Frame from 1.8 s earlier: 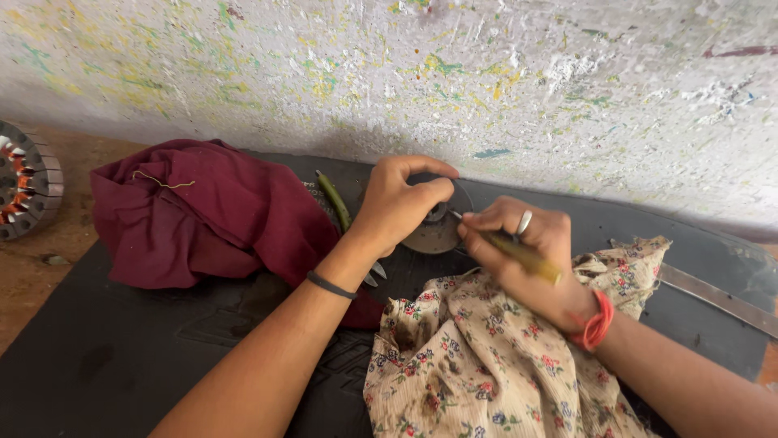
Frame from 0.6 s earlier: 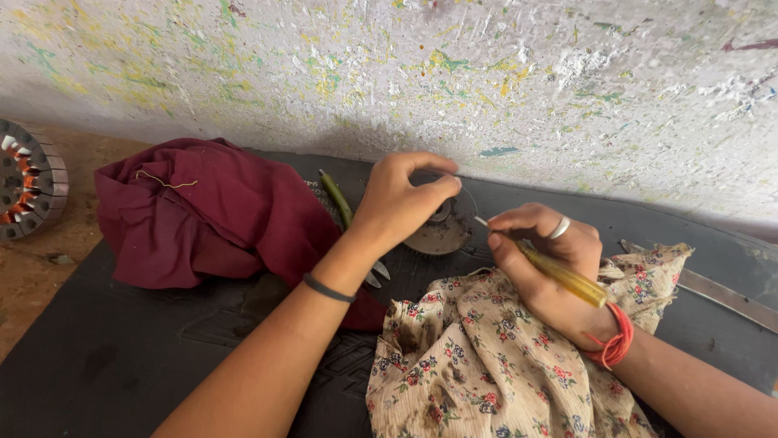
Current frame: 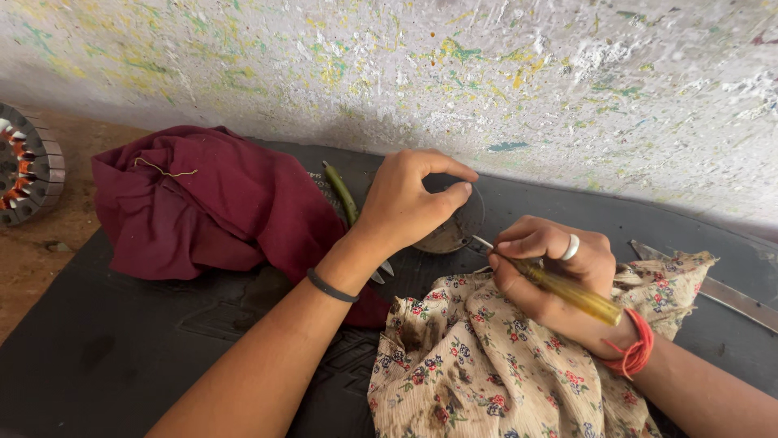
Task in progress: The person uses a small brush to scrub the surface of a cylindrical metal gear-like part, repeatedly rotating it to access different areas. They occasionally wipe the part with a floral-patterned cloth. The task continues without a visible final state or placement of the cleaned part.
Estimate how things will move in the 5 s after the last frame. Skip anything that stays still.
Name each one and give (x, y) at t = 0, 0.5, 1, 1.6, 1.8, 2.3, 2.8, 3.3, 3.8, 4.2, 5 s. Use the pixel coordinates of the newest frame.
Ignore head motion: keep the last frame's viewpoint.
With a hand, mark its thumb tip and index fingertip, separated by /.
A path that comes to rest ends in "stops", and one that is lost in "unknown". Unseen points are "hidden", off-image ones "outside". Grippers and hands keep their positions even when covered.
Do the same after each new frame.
yellow-handled screwdriver: (551, 282) (526, 299) (529, 293) (544, 273) (543, 271) (548, 266) (549, 274) (542, 292) (547, 269) (544, 285) (543, 277)
right hand: (492, 253)/(509, 253) (475, 263)/(493, 263) (485, 255)/(498, 255) (490, 251)/(506, 253) (487, 250)/(503, 252) (489, 249)/(505, 251) (494, 248)/(510, 252) (488, 262)/(503, 261) (492, 245)/(510, 250) stops

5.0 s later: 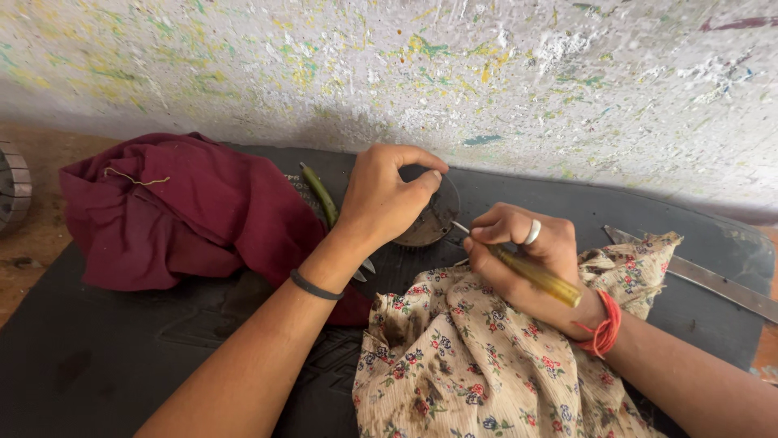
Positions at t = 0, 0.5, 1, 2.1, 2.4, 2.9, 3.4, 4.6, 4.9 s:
yellow-handled screwdriver: (520, 265) (521, 269) (524, 252) (508, 268) (515, 254) (518, 253) (516, 245) (478, 277) (481, 274)
left hand: (433, 176)/(439, 170) (435, 175)/(441, 169) (433, 169)/(439, 165) (432, 174)/(440, 171) (437, 173)/(442, 167) (438, 175)/(443, 167) (436, 180)/(444, 174) (421, 135)/(440, 169) (407, 131)/(434, 167)
right hand: (469, 235)/(487, 238) (472, 236)/(484, 242) (465, 240)/(481, 238) (462, 237)/(476, 242) (461, 234)/(478, 237) (463, 234)/(476, 235) (462, 234)/(475, 234) (436, 250)/(449, 251) (441, 241)/(455, 245)

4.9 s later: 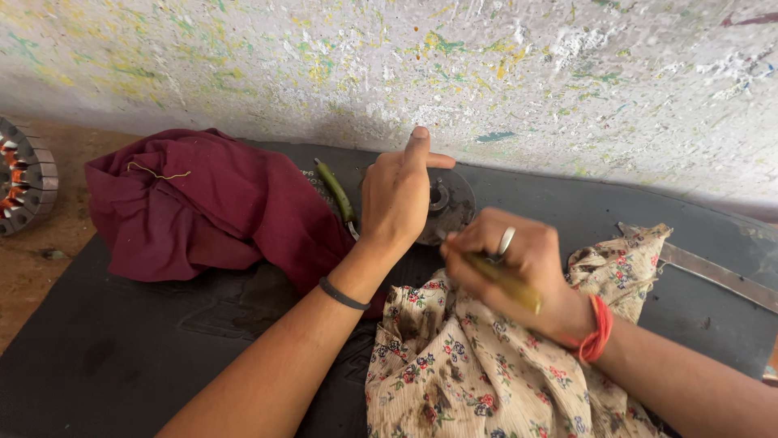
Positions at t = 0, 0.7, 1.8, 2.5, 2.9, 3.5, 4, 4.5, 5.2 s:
yellow-handled screwdriver: (492, 273) (506, 253) (516, 273) (524, 268) (532, 246) (533, 258) (535, 248) (543, 234) (544, 242)
left hand: (418, 130)/(445, 166) (407, 132)/(444, 161) (441, 163)/(456, 155) (441, 163)/(455, 158) (441, 161)/(454, 159) (442, 164)/(455, 161) (442, 162)/(455, 160) (441, 162)/(454, 161) (453, 166)/(445, 160)
right hand: (452, 240)/(466, 244) (459, 232)/(468, 232) (474, 245)/(482, 246) (475, 242)/(488, 245) (481, 232)/(491, 236) (486, 233)/(497, 240) (487, 231)/(494, 233) (486, 232)/(496, 237) (490, 230)/(497, 220)

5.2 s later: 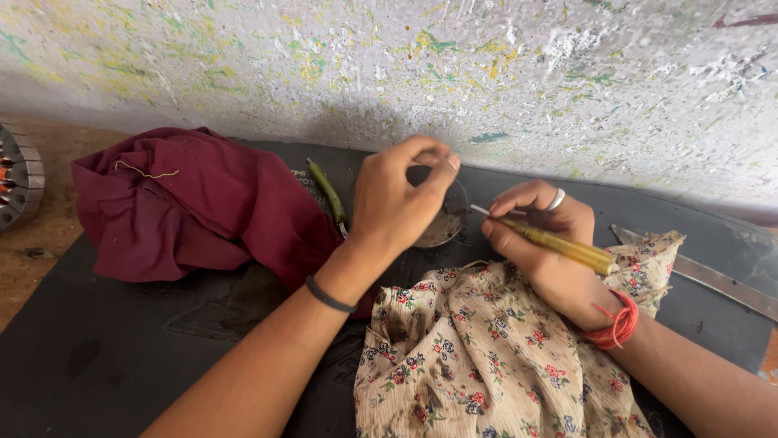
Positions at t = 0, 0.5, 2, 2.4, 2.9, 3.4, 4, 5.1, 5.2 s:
round metal gear: (442, 218) (430, 207) (439, 205) stops
yellow-handled screwdriver: (545, 240) (523, 276) (535, 265) (534, 265) (539, 259) (546, 249) (547, 264) (533, 252) (539, 241)
left hand: (452, 160)/(444, 154) (437, 159)/(443, 154) stops
right hand: (489, 227)/(496, 216) (464, 246)/(480, 247) (474, 237)/(481, 239) (475, 232)/(482, 233) (476, 230)/(484, 234) (480, 230)/(487, 234) (478, 234)/(487, 238) (473, 228)/(482, 229) (477, 226)/(483, 229)

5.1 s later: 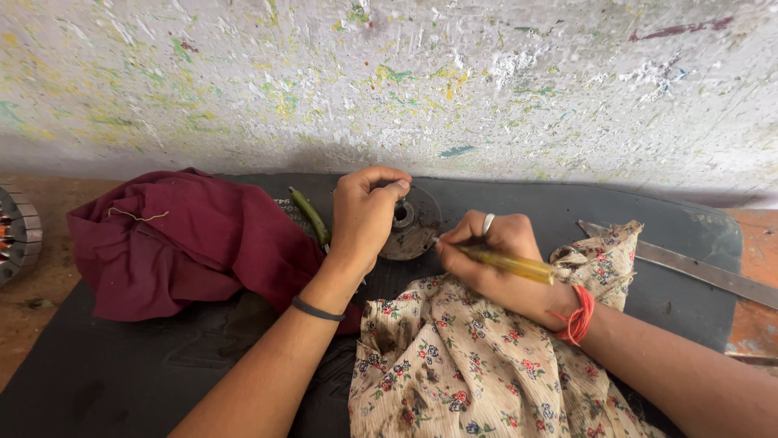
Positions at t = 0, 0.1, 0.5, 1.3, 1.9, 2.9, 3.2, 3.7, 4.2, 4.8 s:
round metal gear: (410, 225) (411, 225) (412, 226) (412, 225) (412, 227) (415, 210) (401, 227) (403, 227) (411, 227) (409, 228)
left hand: (403, 185)/(409, 180) (403, 184)/(409, 181) (406, 182)/(412, 179) (405, 185)/(411, 183) (405, 185)/(411, 182) (433, 207)/(422, 193) (408, 194)/(421, 186) (407, 201)/(420, 191) stops

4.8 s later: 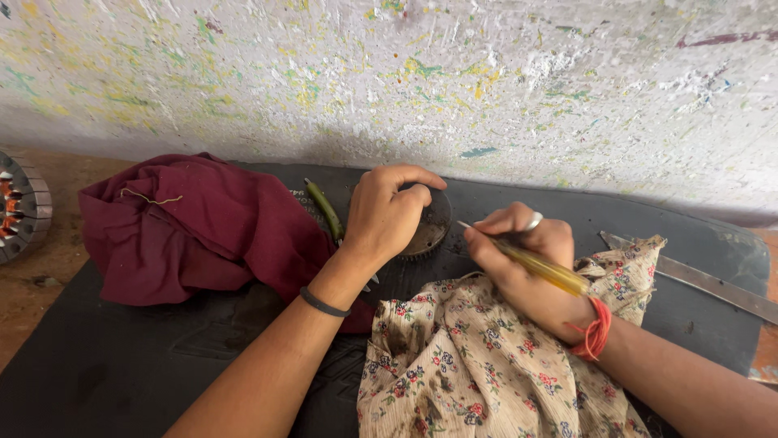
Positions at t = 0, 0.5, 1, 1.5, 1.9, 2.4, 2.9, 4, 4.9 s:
yellow-handled screwdriver: (525, 258) (512, 274) (513, 265) (513, 275) (520, 257) (513, 269) (517, 266) (517, 256) (514, 270)

